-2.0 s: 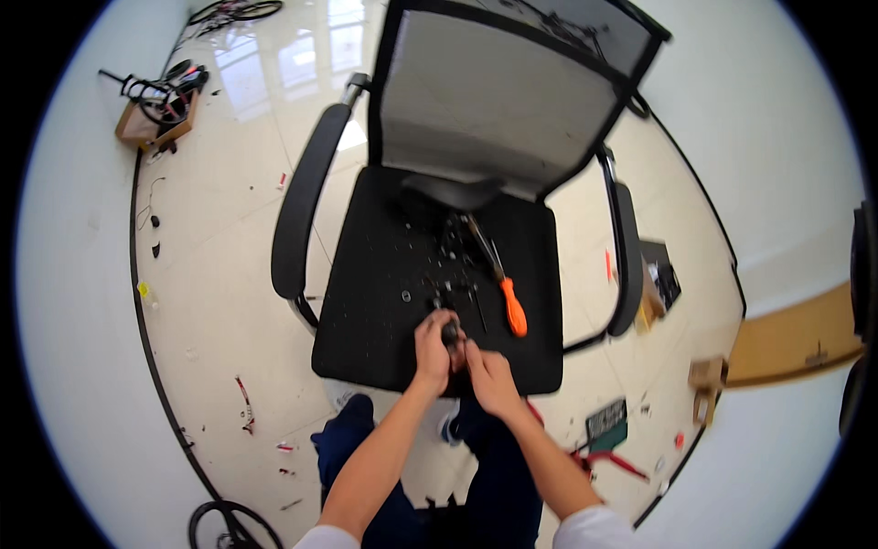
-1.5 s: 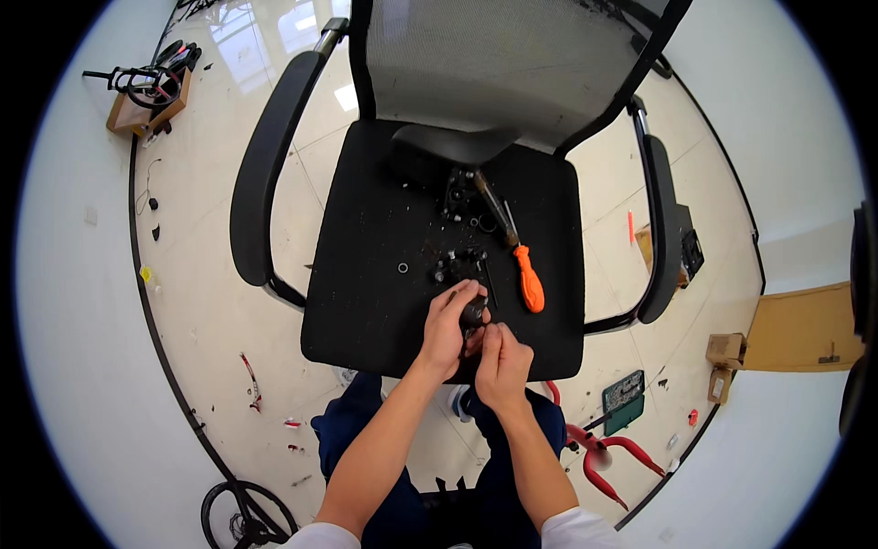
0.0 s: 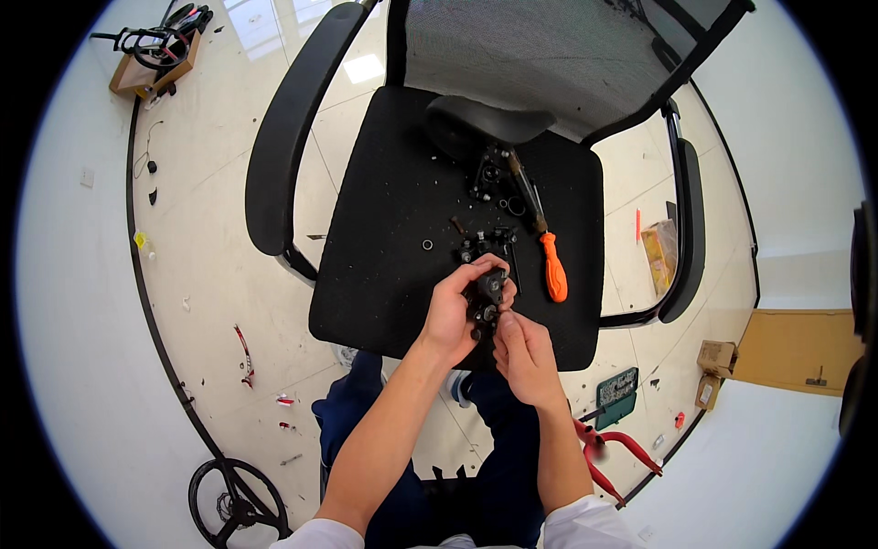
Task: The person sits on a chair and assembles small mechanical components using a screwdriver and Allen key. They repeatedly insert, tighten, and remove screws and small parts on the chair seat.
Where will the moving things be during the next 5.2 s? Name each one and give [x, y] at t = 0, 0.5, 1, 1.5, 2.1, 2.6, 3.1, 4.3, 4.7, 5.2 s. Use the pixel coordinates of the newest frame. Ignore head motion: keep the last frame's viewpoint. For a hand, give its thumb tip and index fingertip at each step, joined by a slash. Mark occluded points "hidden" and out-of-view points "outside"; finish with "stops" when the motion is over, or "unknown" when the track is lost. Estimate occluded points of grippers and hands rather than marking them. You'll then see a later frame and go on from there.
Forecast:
black brake caliper: [486, 298] [483, 298] [487, 274] [478, 267] [481, 276] [465, 283] [468, 283] [462, 301] [465, 290] [452, 292]
Allen key: hidden [495, 314] [523, 299] [509, 302] [507, 309] [499, 313] [501, 316] [502, 369] [497, 353] [481, 392]
left hand: [483, 263]/[499, 277] [480, 264]/[495, 278] [474, 250]/[482, 246] [500, 258]/[480, 256] [507, 279]/[483, 268] [489, 261]/[487, 276] [494, 261]/[492, 283] [488, 292]/[460, 303] [477, 277]/[468, 289] [471, 274]/[458, 282]
right hand: [502, 315]/[501, 342] [493, 321]/[491, 319] [525, 294]/[516, 319] [515, 303]/[518, 330] [508, 312]/[502, 329] [494, 319]/[494, 332] [494, 320]/[500, 334] [486, 325]/[499, 351] [504, 337]/[508, 366] [479, 333]/[482, 361]

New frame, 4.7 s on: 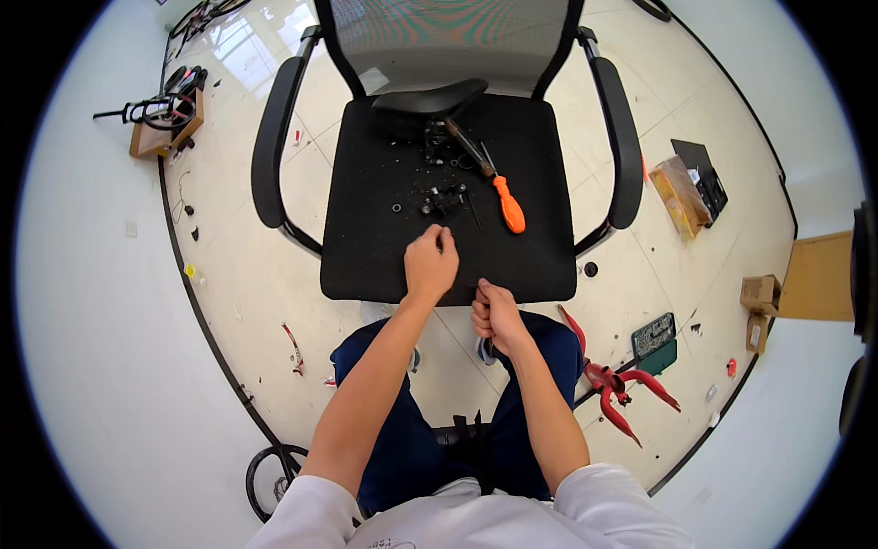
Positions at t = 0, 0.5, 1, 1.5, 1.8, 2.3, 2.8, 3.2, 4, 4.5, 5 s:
black brake caliper: [440, 242] [432, 246] [436, 268] [429, 267] [430, 265] [428, 261] [439, 258] [440, 258] [526, 261] [527, 267] [530, 243]
Allen key: [477, 292] [471, 330] [454, 340] [451, 340] [452, 341] [451, 341] [443, 289] [469, 352] [519, 357] [519, 362] [531, 292]
left hand: [447, 229]/[444, 241] [443, 227]/[438, 238] [441, 269]/[444, 252] [432, 281]/[425, 261] [432, 276]/[426, 265] [432, 263]/[422, 242] [446, 253]/[441, 243] [452, 247]/[446, 240] [536, 252]/[527, 258] [537, 253]/[531, 259] [545, 231]/[536, 243]
right hand: [482, 277]/[489, 303] [461, 277]/[466, 301] [444, 280]/[447, 302] [443, 281]/[447, 304] [442, 281]/[444, 304] [442, 280]/[448, 303] [443, 284]/[435, 296] [455, 288]/[447, 305] [525, 298]/[514, 320] [521, 296]/[510, 310] [539, 285]/[527, 301]

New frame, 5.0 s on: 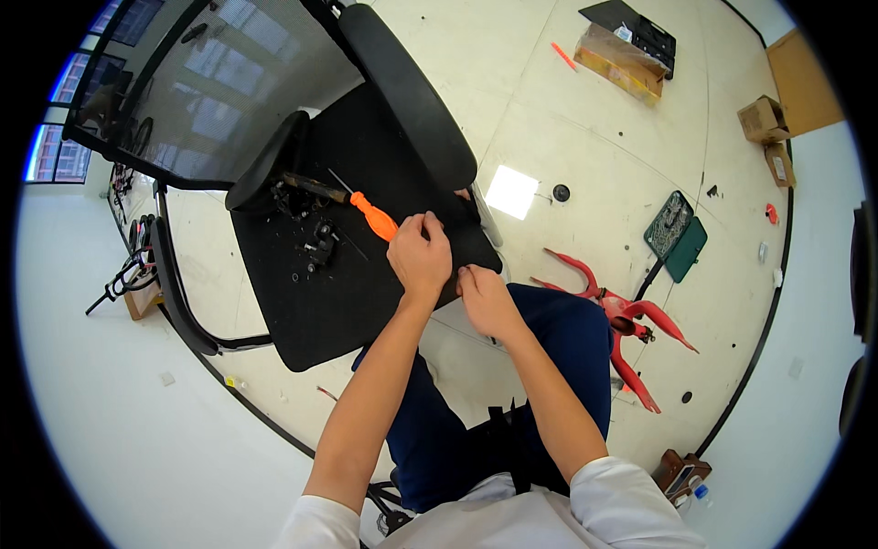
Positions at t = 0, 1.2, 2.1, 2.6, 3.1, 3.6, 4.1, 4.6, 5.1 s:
black brake caliper: [427, 233] [448, 222] hidden hidden hidden hidden hidden hidden hidden
Allen key: [460, 279] [484, 265] [471, 276] [474, 276] [484, 284] hidden hidden hidden [493, 288]
left hand: [432, 213]/[436, 228] [450, 207]/[445, 213] [456, 203]/[460, 177] [453, 209]/[459, 187] [468, 216]/[462, 213] [463, 208]/[445, 181] [458, 212]/[457, 190] [465, 213]/[462, 194] [481, 224]/[468, 185]
right hand: [461, 269]/[463, 288] [486, 276]/[491, 286] [470, 283]/[475, 307] [472, 280]/[476, 299] [480, 288]/[482, 302] [488, 271]/[486, 303] [483, 271]/[482, 300] [483, 276]/[488, 308] [480, 286]/[486, 291]

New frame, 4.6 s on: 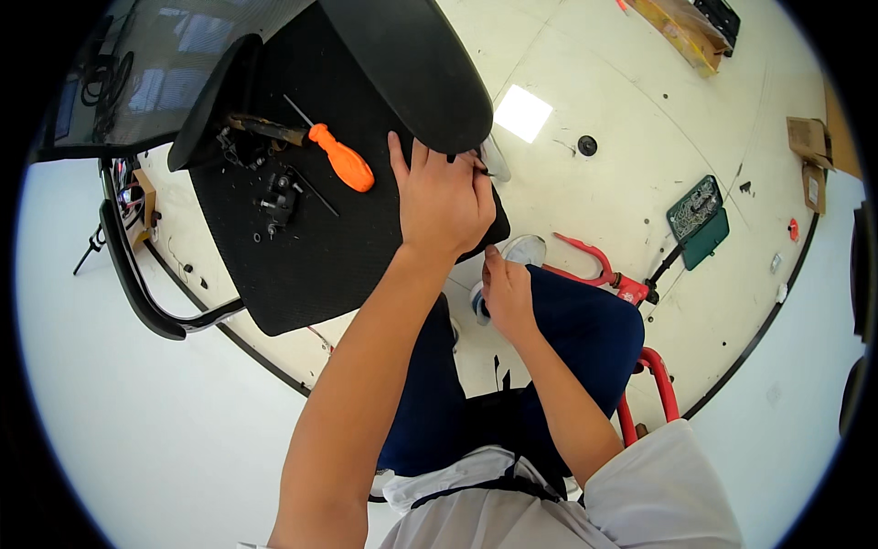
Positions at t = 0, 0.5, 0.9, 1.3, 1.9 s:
black brake caliper: hidden hidden hidden [451, 148] [292, 253]
Allen key: hidden [498, 263] [495, 245] [480, 222] [322, 211]
left hand: [475, 178]/[474, 149] [495, 193]/[483, 138] [496, 156]/[473, 129] [460, 144]/[434, 113] [286, 239]/[291, 244]
right hand: [487, 250]/[488, 287] [482, 260]/[489, 265] [483, 239]/[490, 252] [469, 222]/[478, 235] [305, 214]/[327, 212]

